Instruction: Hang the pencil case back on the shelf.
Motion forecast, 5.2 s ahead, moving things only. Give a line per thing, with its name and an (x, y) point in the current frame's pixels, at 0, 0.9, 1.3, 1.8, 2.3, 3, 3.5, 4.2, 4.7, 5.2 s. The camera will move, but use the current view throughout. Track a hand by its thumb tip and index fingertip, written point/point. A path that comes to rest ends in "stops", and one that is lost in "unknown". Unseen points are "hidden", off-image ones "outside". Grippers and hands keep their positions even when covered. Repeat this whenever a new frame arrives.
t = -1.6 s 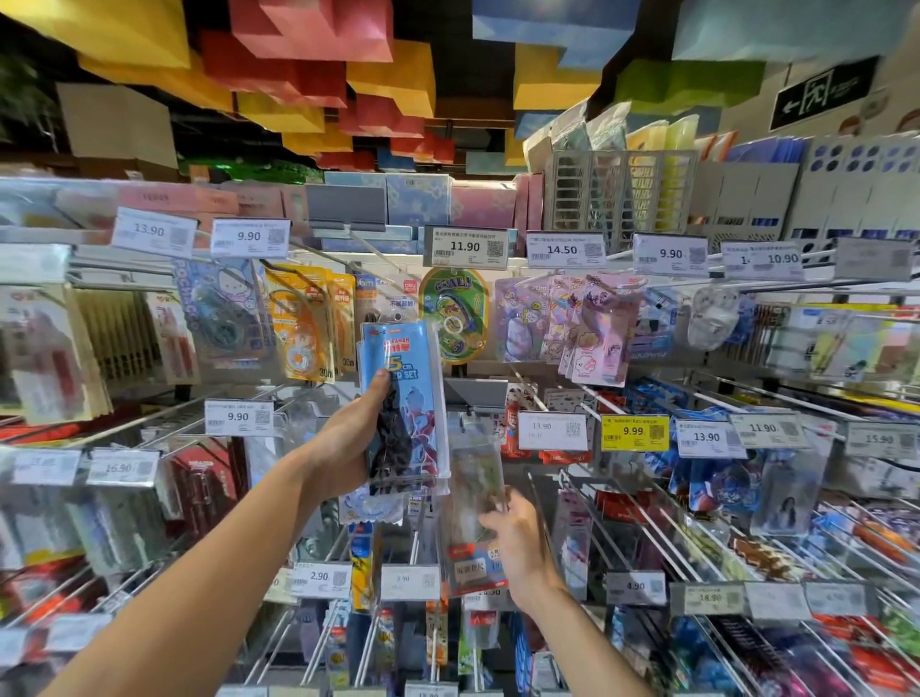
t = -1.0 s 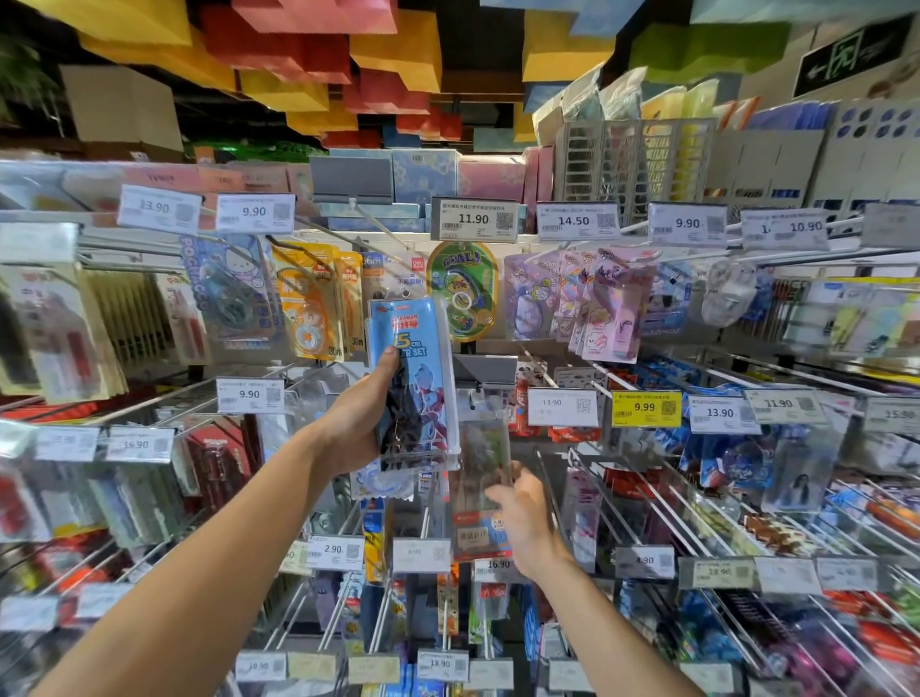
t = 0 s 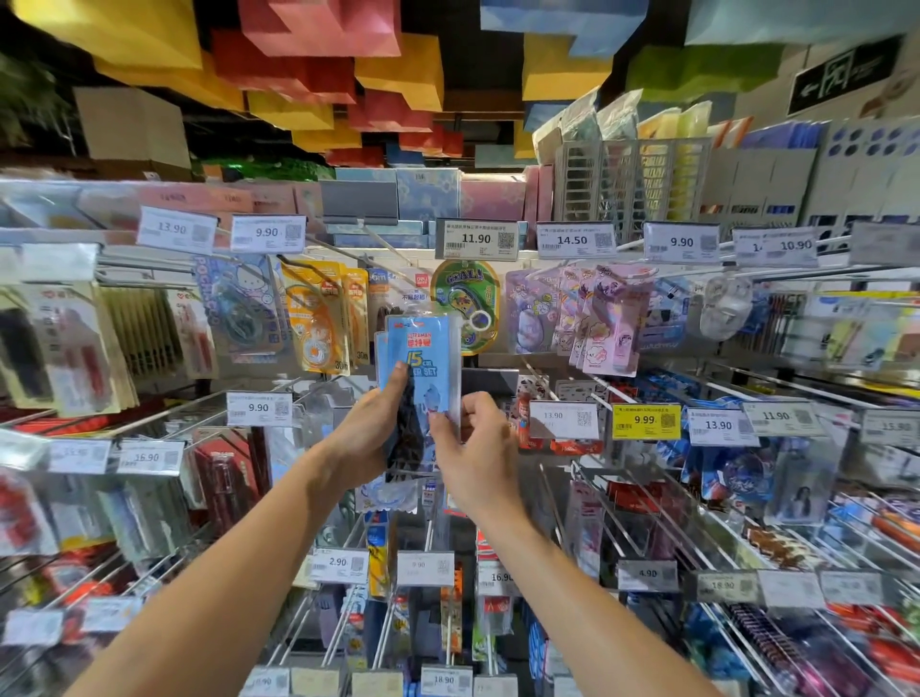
blue cartoon stationery case: (423, 395) (481, 495) (475, 501) (478, 494) (478, 484) hidden hidden hidden hidden hidden
blue cartoon stationery case: hidden (416, 408) (417, 408) (416, 408) (417, 409) (419, 416) (486, 505) (480, 498) (474, 474) (473, 472)
left hand: (406, 362)/(441, 390) (394, 362)/(433, 392) (394, 362)/(434, 391) (394, 363)/(434, 391) (392, 363)/(430, 391) (408, 369)/(443, 401) (407, 363)/(435, 386) (417, 369)/(434, 388) (421, 371)/(438, 380) (450, 483)/(450, 491)
right hand: (435, 410)/(451, 420) (495, 507)/(482, 489) (485, 515)/(495, 496) (493, 506)/(505, 479) (488, 509)/(493, 490) (433, 416)/(430, 426) (497, 515)/(510, 524) (488, 502)/(502, 518) (490, 485)/(505, 487) (519, 520)/(513, 509)

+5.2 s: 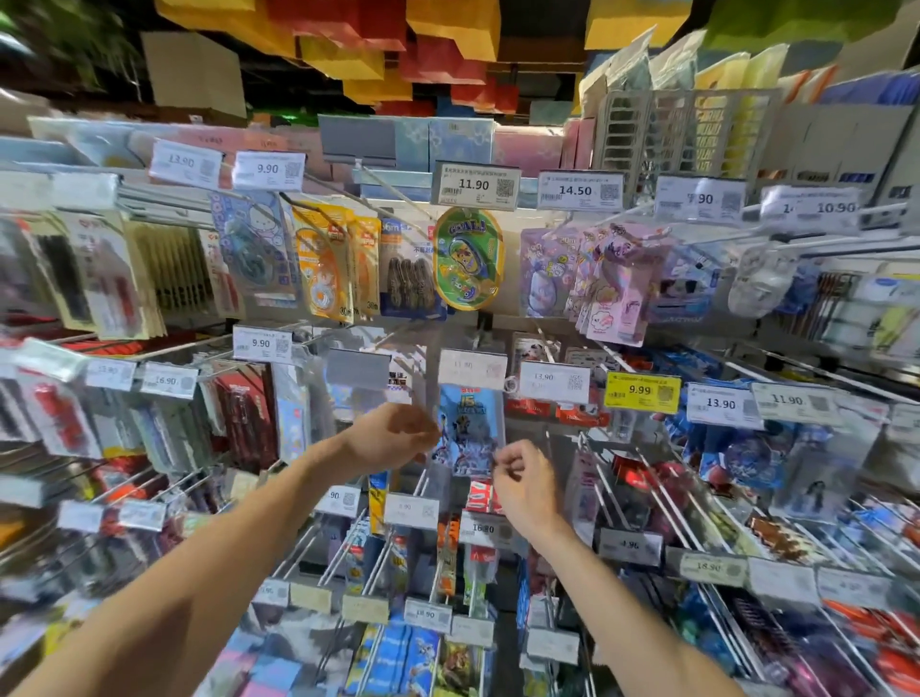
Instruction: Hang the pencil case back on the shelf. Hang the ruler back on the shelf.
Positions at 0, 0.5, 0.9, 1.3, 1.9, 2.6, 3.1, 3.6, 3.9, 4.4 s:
left hand: (435, 433)/(435, 440) (480, 530)/(479, 516) outside unknown
right hand: (503, 477)/(498, 466) (557, 550)/(561, 539) outside unknown

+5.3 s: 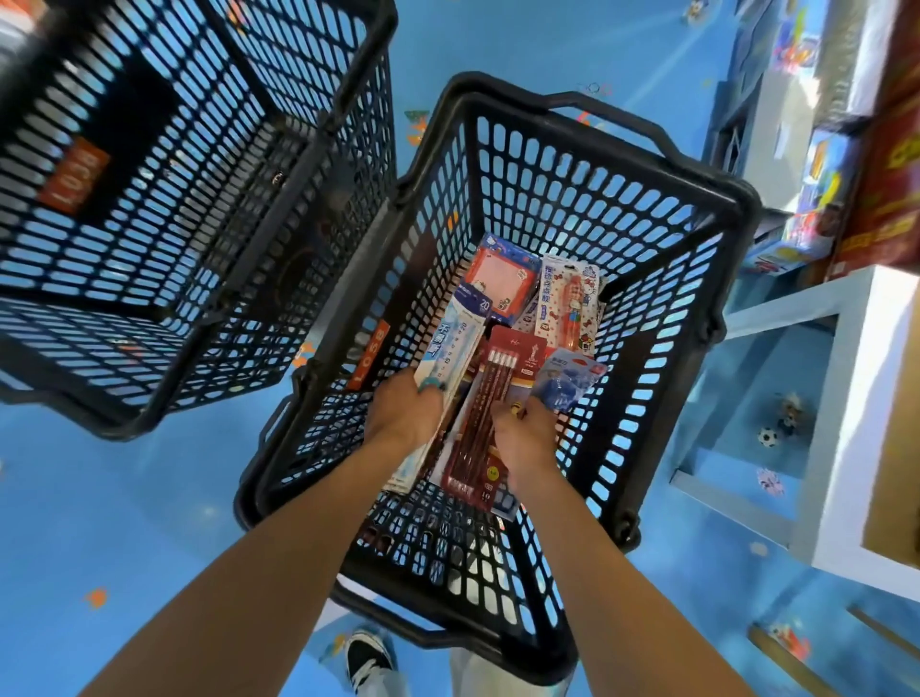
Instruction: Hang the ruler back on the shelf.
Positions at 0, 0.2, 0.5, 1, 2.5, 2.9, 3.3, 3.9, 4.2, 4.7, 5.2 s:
red pencil set: (487, 417) (470, 409) (461, 374) hidden hidden hidden hidden hidden hidden hidden hidden
packaged blue 20 cm ruler: (437, 385) (424, 371) (423, 374) (439, 396) hidden hidden hidden hidden hidden outside outside
left hand: (431, 384)/(426, 378) (401, 368)/(397, 373) (408, 372)/(405, 366) (442, 400)/(451, 378) unknown
right hand: (498, 404)/(495, 399) (470, 411)/(465, 396) (462, 401)/(442, 398) (444, 393)/(447, 377) unknown

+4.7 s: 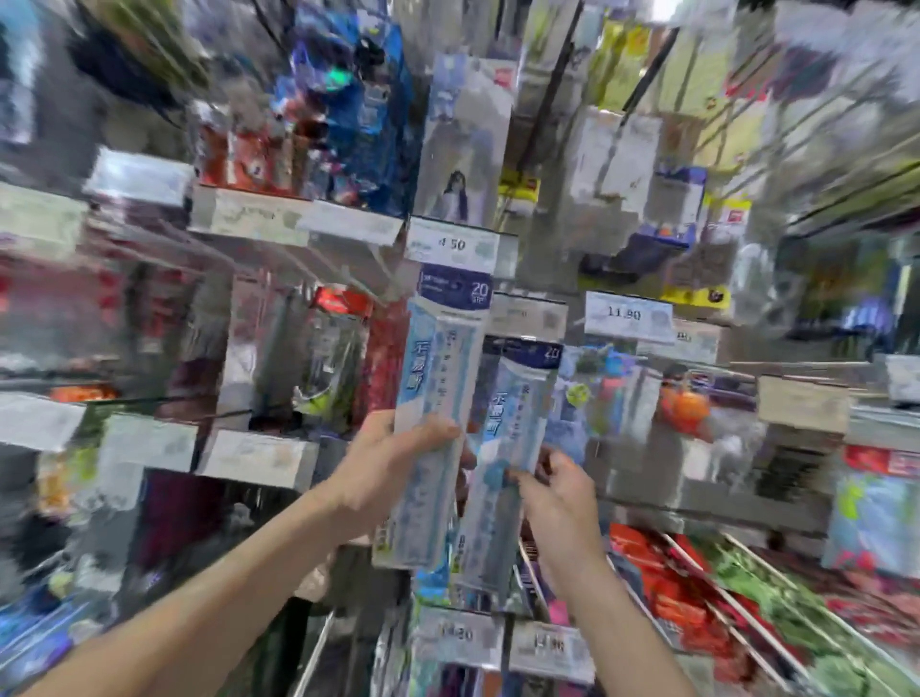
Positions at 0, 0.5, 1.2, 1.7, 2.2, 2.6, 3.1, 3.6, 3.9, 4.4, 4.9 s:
packaged blue 20 cm ruler: (502, 467) (490, 466) (496, 444) (505, 460) (529, 476) (538, 492) (534, 484) (517, 453) (510, 445) (501, 443) hidden
packaged blue 20 cm ruler: (433, 420) (426, 425) (429, 431) (434, 420) (464, 407) (467, 459) (473, 399) (460, 388) stops
left hand: (462, 426)/(460, 440) (450, 420)/(458, 435) (460, 424)/(467, 435) (458, 416)/(468, 426) (482, 405)/(498, 390) (486, 458)/(505, 409) (472, 399)/(499, 350) (468, 393)/(479, 341) (468, 391)/(494, 344) (466, 392)/(484, 346) (476, 391)/(489, 355)
right hand: (510, 475)/(504, 450) (502, 457)/(497, 442) (499, 429)/(513, 413) (513, 448)/(519, 428) (536, 470)/(525, 447) (549, 489)/(535, 464) (541, 480)/(530, 453) (526, 443)/(520, 428) (521, 436)/(516, 425) (520, 419)/(526, 428) (460, 413)/(488, 369)

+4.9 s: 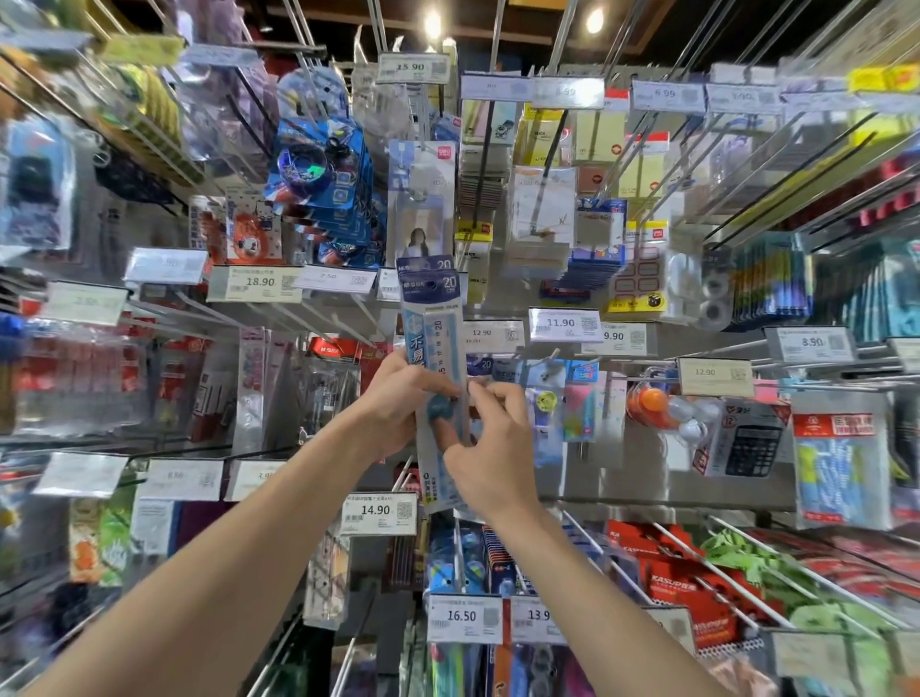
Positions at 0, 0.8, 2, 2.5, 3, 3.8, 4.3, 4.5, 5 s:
packaged blue 20 cm ruler: (438, 398) (487, 428) (492, 451) hidden hidden hidden hidden hidden hidden
packaged blue 20 cm ruler: hidden (435, 397) (435, 384) (436, 383) (442, 396) (524, 493) (507, 452) (496, 444) (495, 450)
packaged blue 20 cm ruler: hidden hidden hidden hidden (423, 360) (440, 375) stops
left hand: (450, 400)/(459, 370) (444, 367)/(449, 357) (444, 358)/(452, 336) (444, 360)/(448, 342) (435, 349)/(455, 347) (430, 333)/(454, 334) stops
right hand: (439, 419)/(459, 382) (493, 431)/(499, 418) (501, 443)/(510, 432) (469, 393)/(455, 383) (454, 405)/(461, 415) (529, 485)/(520, 480) (520, 440)/(513, 427) (508, 429)/(507, 418) (501, 435)/(510, 426)

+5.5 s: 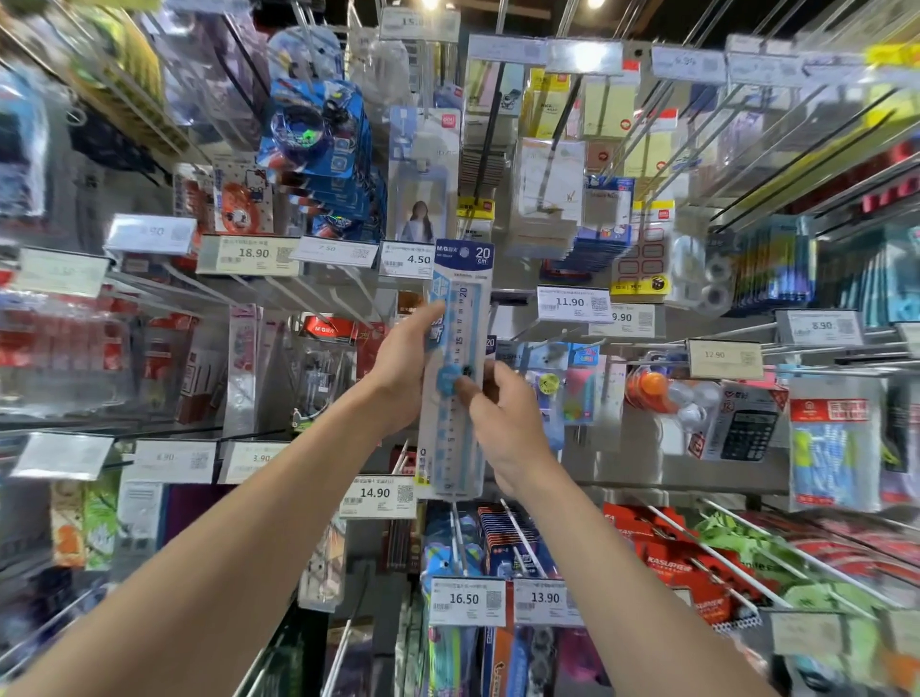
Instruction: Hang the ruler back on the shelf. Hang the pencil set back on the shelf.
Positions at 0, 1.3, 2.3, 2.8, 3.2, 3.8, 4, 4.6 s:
packaged blue 20 cm ruler: (454, 374) (473, 435) (444, 371) hidden hidden hidden hidden hidden
left hand: (444, 304)/(472, 324) (471, 317)/(467, 312) (338, 353)/(340, 357) outside unknown
right hand: (455, 376)/(449, 369) (487, 443)/(495, 441) (416, 369)/(426, 364) outside/(70, 66) unknown

